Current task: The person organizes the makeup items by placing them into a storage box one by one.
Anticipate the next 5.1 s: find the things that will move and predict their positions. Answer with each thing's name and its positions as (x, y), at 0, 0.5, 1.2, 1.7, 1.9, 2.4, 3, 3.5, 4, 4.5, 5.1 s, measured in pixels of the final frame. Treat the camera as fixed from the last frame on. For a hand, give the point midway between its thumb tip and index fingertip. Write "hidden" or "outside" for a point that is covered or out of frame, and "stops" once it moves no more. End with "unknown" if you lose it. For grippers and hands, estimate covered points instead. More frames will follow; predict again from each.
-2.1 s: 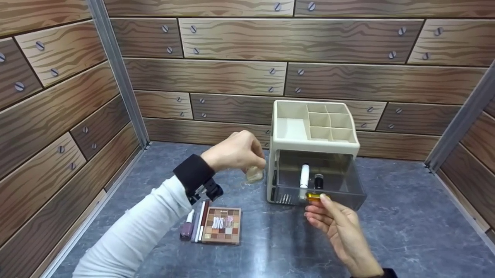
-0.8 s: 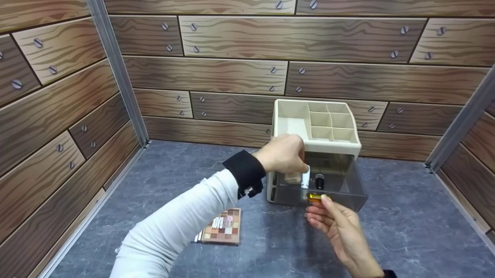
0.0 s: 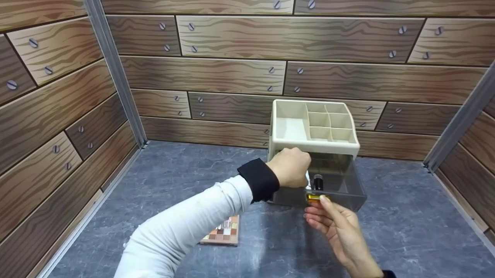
purple nail polish bottle with white cap: (185, 229) (185, 229) (185, 229) (185, 229) (185, 229) (185, 229) (185, 229) (187, 224) (184, 223) (187, 215) (206, 207)
left hand: (306, 179) (305, 172) (276, 159) (248, 166) (244, 169) (222, 191) (202, 212) (200, 220) (199, 219) (202, 211) (221, 199)

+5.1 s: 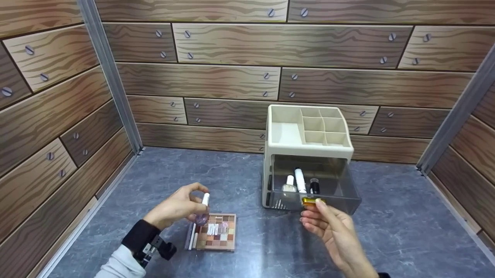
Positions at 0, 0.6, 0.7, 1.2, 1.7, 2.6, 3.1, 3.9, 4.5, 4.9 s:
purple nail polish bottle with white cap: (203, 212) (218, 199) (221, 195) (241, 179) (268, 170) (289, 173) (285, 181) (282, 183) stops
left hand: (218, 204) (231, 190) (234, 186) (252, 169) (276, 159) (299, 165) (299, 171) (295, 173) (293, 163) (289, 138)

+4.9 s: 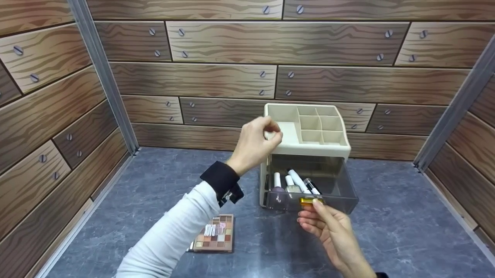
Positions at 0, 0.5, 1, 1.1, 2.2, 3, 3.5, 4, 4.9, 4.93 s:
smoky transparent drawer with gold handle: (311, 188) (311, 187) (311, 187) (312, 187) (307, 176) (307, 169) (306, 164) stops
smoky transparent drawer with gold handle: hidden hidden hidden hidden hidden (287, 184) (287, 184) (287, 184) (298, 181) (298, 181)
left hand: (286, 137) (274, 117) (275, 124) stops
right hand: (316, 206) (315, 207) (315, 206) (316, 206) (311, 187) (310, 178) (310, 169) (309, 164) (307, 183) (307, 183)

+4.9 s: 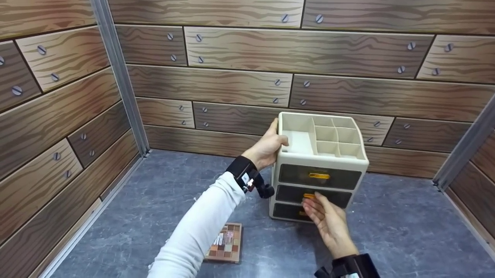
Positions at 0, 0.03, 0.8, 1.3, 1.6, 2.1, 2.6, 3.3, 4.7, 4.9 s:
smoky transparent drawer with gold handle: (312, 196) (312, 196) (314, 205) (316, 208) (317, 214) (318, 223) stops
left hand: (288, 136) (288, 135) (288, 136) (288, 136) (288, 136) (288, 137) (284, 138) (238, 165) (207, 226) (205, 227)
right hand: (319, 197) (319, 197) (321, 213) (323, 218) (324, 225) (323, 240) stops

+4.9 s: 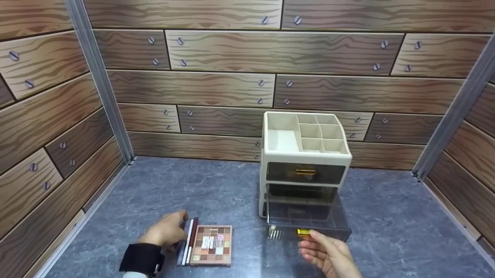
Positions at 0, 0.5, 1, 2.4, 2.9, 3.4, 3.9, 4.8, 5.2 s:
lavender makeup pencil: (183, 244) (181, 245) (178, 238) (217, 207) (243, 198) (259, 199) (273, 200) (287, 201) (291, 204)
left hand: (195, 231) (196, 228) (194, 221) (227, 194) (249, 188) (260, 185) (273, 184) (294, 188) (299, 192)

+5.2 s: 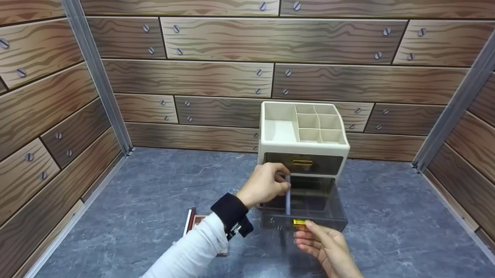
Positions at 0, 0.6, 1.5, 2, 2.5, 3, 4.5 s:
lavender makeup pencil: (288, 195) (301, 199) (319, 215) stops
slim white makeup pencil: (187, 223) (187, 223) (187, 223) (187, 223) (187, 223) (185, 235) (181, 228)
left hand: (296, 183) (308, 190) (274, 179) (234, 189) (206, 211) (195, 226) (189, 227)

